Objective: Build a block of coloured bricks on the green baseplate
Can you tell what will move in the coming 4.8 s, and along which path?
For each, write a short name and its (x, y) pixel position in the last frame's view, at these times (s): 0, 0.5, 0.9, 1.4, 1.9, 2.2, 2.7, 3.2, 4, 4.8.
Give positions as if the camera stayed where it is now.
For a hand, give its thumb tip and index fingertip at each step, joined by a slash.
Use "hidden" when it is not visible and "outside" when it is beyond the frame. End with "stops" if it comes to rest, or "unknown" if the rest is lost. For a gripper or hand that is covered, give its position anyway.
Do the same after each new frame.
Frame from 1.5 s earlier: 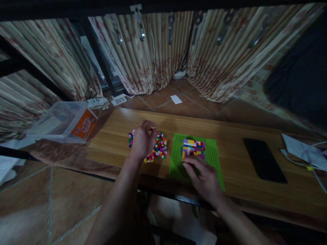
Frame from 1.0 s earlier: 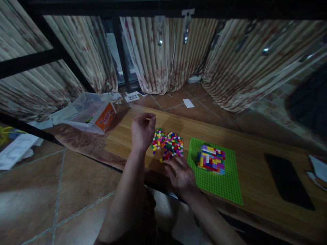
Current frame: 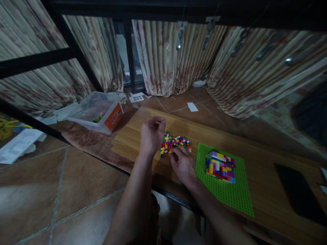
small orange brick: hidden (188, 153) (245, 172) (245, 170) (239, 166) (238, 166) (236, 164) (238, 165) hidden hidden
small yellow brick: (210, 166) (210, 166) (210, 166) (210, 166) (210, 166) (210, 166) (210, 166) (210, 166) (199, 168) (205, 171)
left hand: (164, 122)/(166, 122) (170, 126)/(172, 129) (185, 134)/(185, 136) (204, 152)/(205, 155) (205, 154)/(206, 157) (205, 155)/(206, 158) (210, 160)/(211, 160) (213, 162)/(213, 163) (174, 161)/(176, 163) (178, 167)/(180, 170)
right hand: (171, 154)/(169, 153) (188, 155)/(186, 156) (244, 172)/(245, 172) (245, 170)/(241, 169) (241, 167)/(238, 167) (240, 167)/(240, 167) (237, 164)/(236, 167) (245, 162)/(240, 166) (251, 161)/(246, 166) (247, 161)/(240, 164)

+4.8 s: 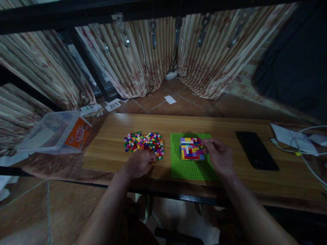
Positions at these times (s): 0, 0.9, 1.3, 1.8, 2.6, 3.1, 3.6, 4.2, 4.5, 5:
small yellow brick: (154, 164) (199, 157) (217, 145) (206, 145) (205, 146) (202, 146) hidden hidden hidden hidden
left hand: (151, 165)/(153, 167) (192, 159)/(188, 162) (190, 152)/(187, 157) (188, 151)/(185, 156) (184, 152)/(183, 156) (185, 153)/(184, 158) (161, 137)/(160, 141) (126, 125)/(129, 130) (114, 125)/(118, 129) (112, 126)/(117, 129)
right hand: (204, 140)/(202, 144) (190, 163)/(185, 156) (212, 148)/(206, 147) (204, 148)/(200, 149) (206, 146)/(201, 154) (203, 146)/(199, 149) (210, 144)/(206, 145) (163, 165)/(159, 164) (149, 154)/(146, 152) (144, 148)/(144, 150)

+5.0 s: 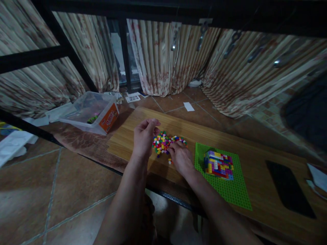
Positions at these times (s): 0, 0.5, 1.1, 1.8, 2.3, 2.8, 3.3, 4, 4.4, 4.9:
small dark red brick: (168, 149) (212, 174) (234, 168) (232, 169) (230, 168) (228, 168) (230, 168) (231, 168) hidden hidden
left hand: (158, 120)/(159, 124) (183, 130)/(181, 134) (205, 146)/(203, 150) (206, 149)/(204, 153) (206, 149)/(203, 154) (205, 149)/(203, 154) (212, 158)/(210, 162) (213, 160)/(211, 165) (211, 160)/(211, 164) (184, 150)/(186, 155)
right hand: (170, 148)/(169, 150) (213, 175)/(212, 173) (235, 170)/(234, 167) (232, 167)/(235, 161) (230, 168)/(231, 164) (231, 167)/(230, 164) (229, 167)/(228, 164) (238, 163)/(234, 164) (232, 163)/(228, 164) (230, 164)/(227, 165)

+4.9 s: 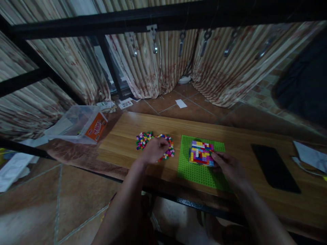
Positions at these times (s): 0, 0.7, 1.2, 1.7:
small lime-yellow brick: hidden hidden (143, 142) (191, 154)
left hand: (166, 148)/(169, 151) (141, 154)/(145, 152) (144, 152)/(145, 152) (187, 156)/(187, 157)
right hand: (211, 154)/(211, 155) (214, 152)/(213, 156) (215, 151)/(214, 154) (202, 158)/(200, 155)

